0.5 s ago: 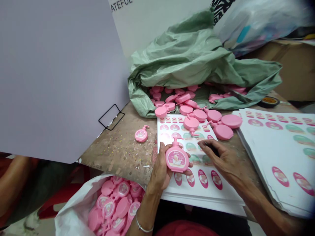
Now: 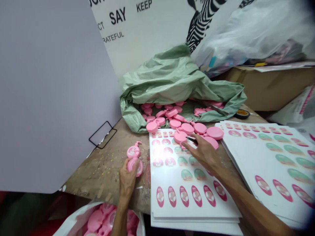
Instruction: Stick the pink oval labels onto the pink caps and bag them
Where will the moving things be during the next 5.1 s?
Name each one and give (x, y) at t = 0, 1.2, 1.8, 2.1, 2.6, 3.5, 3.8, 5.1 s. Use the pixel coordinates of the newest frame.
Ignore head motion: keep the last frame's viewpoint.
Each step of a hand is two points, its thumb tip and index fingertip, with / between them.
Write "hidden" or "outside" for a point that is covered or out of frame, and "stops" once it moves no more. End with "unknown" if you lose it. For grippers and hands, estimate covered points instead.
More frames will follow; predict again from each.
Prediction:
pink pump-shaped cap: (135, 167) (121, 160) stops
pink pump-shaped cap: (180, 137) (177, 173) (147, 171) (160, 170) stops
black tweezers: (192, 139) (198, 150) (171, 157) (179, 157) (180, 157) (182, 157) (179, 159) (177, 165)
pink oval label: (170, 162) (170, 162) (170, 162) (170, 162) (170, 162) (170, 162) (171, 161) (163, 170)
left hand: (140, 160)/(138, 160) (180, 167)/(178, 164) (152, 164)/(153, 161) (163, 162)/(165, 161) (166, 161)/(166, 160) (166, 162)/(167, 159) (166, 161)/(167, 159) (148, 158)/(161, 157)
right hand: (183, 142)/(188, 137) (199, 148)/(193, 152) (170, 156)/(170, 157) (177, 156)/(178, 156) (178, 156)/(178, 158) (176, 157)/(178, 159) (174, 158)/(178, 158) (168, 166)/(166, 162)

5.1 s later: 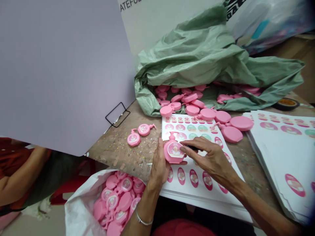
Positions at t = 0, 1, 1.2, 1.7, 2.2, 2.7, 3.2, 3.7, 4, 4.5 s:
pink pump-shaped cap: (174, 151) (174, 152) (175, 151) (174, 151) (181, 161) (144, 142) stops
pink pump-shaped cap: (232, 134) (232, 134) (232, 134) (232, 134) (232, 134) (232, 133) (191, 158) (160, 155) (163, 152) (164, 152)
black tweezers: (191, 148) (191, 150) (192, 150) (191, 149) (193, 138) (240, 129) (210, 135) (181, 141) stops
pink oval label: (175, 150) (175, 152) (175, 151) (174, 151) (179, 161) (159, 150) (142, 140) stops
left hand: (160, 138)/(174, 139) (162, 138)/(176, 139) (162, 138)/(176, 139) (179, 148)/(179, 143) (199, 169)/(190, 154) (149, 136)/(145, 136) (193, 153)/(193, 147) (164, 147)/(162, 143) (167, 144)/(165, 141) (167, 146)/(166, 141)
right hand: (182, 148)/(179, 144) (183, 150)/(181, 145) (183, 150)/(181, 145) (183, 150)/(180, 145) (179, 151)/(185, 130) (229, 136)/(238, 129) (202, 148)/(194, 166) (181, 140)/(181, 141) (179, 141)/(180, 143) (175, 143)/(179, 144)

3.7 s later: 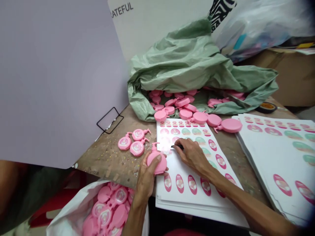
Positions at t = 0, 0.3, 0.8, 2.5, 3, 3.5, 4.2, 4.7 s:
pink pump-shaped cap: (157, 163) (160, 160) (160, 160) hidden (171, 161) (171, 161) (132, 144) (126, 142)
pink pump-shaped cap: (231, 125) (231, 125) (231, 125) (231, 125) (231, 125) (231, 125) (230, 123) (204, 137)
black tweezers: (177, 146) (176, 147) (175, 148) (192, 158) (192, 158) (191, 157) hidden hidden
pink oval label: (166, 150) (166, 150) (167, 150) (172, 161) (171, 161) (171, 161) (132, 144) (126, 142)
right hand: (176, 146)/(177, 147) (175, 147)/(176, 148) (171, 149)/(175, 149) (179, 158)/(177, 155) (179, 157)/(177, 155) (180, 156)/(179, 152) (230, 127)/(235, 121) (213, 131)/(209, 137)

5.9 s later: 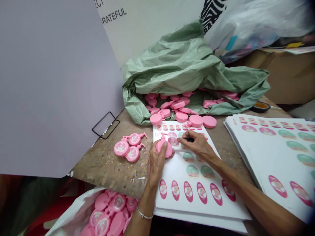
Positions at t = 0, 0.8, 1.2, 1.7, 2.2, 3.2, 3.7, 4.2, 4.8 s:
pink pump-shaped cap: (164, 148) (170, 157) (169, 156) (169, 156) (150, 154) (146, 133) stops
pink pump-shaped cap: (209, 122) (209, 122) (209, 122) (209, 122) (209, 122) (161, 157) (156, 152) (158, 153) (155, 153)
black tweezers: (188, 139) (192, 153) (191, 153) (190, 152) (203, 131) (184, 155) (170, 141) (171, 142) (180, 134)
pink oval label: (173, 141) (170, 156) (169, 155) (169, 156) (151, 153) hidden hidden hidden hidden
pink oval label: hidden hidden hidden hidden hidden hidden hidden (161, 144) (165, 137)
left hand: (166, 142)/(164, 139) (155, 144)/(170, 145) (155, 143)/(170, 143) (164, 146)/(171, 144) (153, 145)/(151, 143) (159, 148)/(156, 144) (157, 143)/(156, 141) (158, 144)/(157, 141) (152, 144)/(154, 141)
right hand: (178, 137)/(185, 140) (178, 154)/(176, 150) (178, 153)/(175, 148) (179, 152)/(176, 148) (194, 133)/(200, 124) (176, 156)/(176, 146) (169, 141)/(170, 142) (167, 142)/(170, 142) (171, 134)/(174, 137)

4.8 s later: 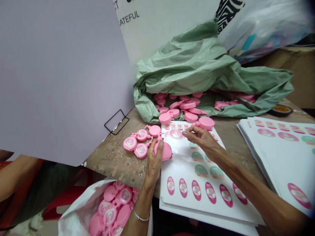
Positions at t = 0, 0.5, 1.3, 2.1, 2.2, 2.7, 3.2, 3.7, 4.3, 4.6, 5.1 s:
pink pump-shaped cap: (163, 151) (174, 156) (174, 158) (175, 158) (175, 158) (175, 158) (175, 158) (175, 159) (134, 137) (141, 129) (141, 129)
pink pump-shaped cap: (206, 123) (206, 123) (206, 123) (206, 123) (206, 123) (206, 123) (206, 123) (206, 123) (206, 121) (203, 120) (184, 141)
black tweezers: (192, 132) (199, 154) (197, 155) (197, 155) (198, 155) (198, 154) (197, 155) (196, 154) (215, 120) (212, 117) (201, 124)
pink oval label: (176, 134) (176, 157) (175, 158) (175, 158) (175, 158) (175, 158) (175, 158) (175, 159) hidden hidden hidden
left hand: (163, 140)/(164, 138) (162, 142)/(174, 142) (160, 141)/(176, 144) (161, 142)/(176, 143) (161, 142)/(177, 144) (161, 142)/(176, 145) (160, 140)/(176, 144) (185, 158)/(180, 149) (138, 132)/(133, 132) (174, 137)/(174, 138) (188, 137)/(187, 133)
right hand: (183, 132)/(185, 135) (184, 154)/(182, 152) (182, 155)/(182, 153) (181, 155)/(182, 153) (182, 154)/(182, 153) (182, 155)/(182, 153) (181, 155)/(182, 153) (182, 154)/(186, 144) (204, 125)/(212, 118) (203, 126)/(206, 114) (193, 131)/(193, 140)

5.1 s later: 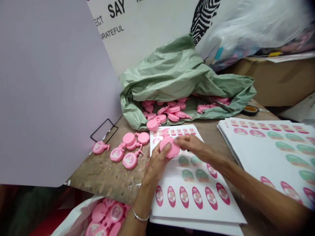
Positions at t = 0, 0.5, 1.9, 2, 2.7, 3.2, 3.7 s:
pink pump-shaped cap: (169, 147) (158, 146) (160, 146) (159, 146) (160, 155) stops
black tweezers: (185, 129) (176, 136) (177, 136) (177, 137) (182, 152) stops
pink oval label: (168, 140) (168, 140) (169, 140) (166, 133) (162, 153) stops
left hand: (170, 144)/(171, 139) (161, 138)/(162, 141) (164, 140)/(164, 142) (163, 140)/(163, 143) (149, 142)/(164, 144) stops
right hand: (176, 137)/(178, 145) (175, 136)/(176, 138) (169, 136)/(176, 137) (170, 131)/(177, 134) (168, 153)/(167, 150) stops

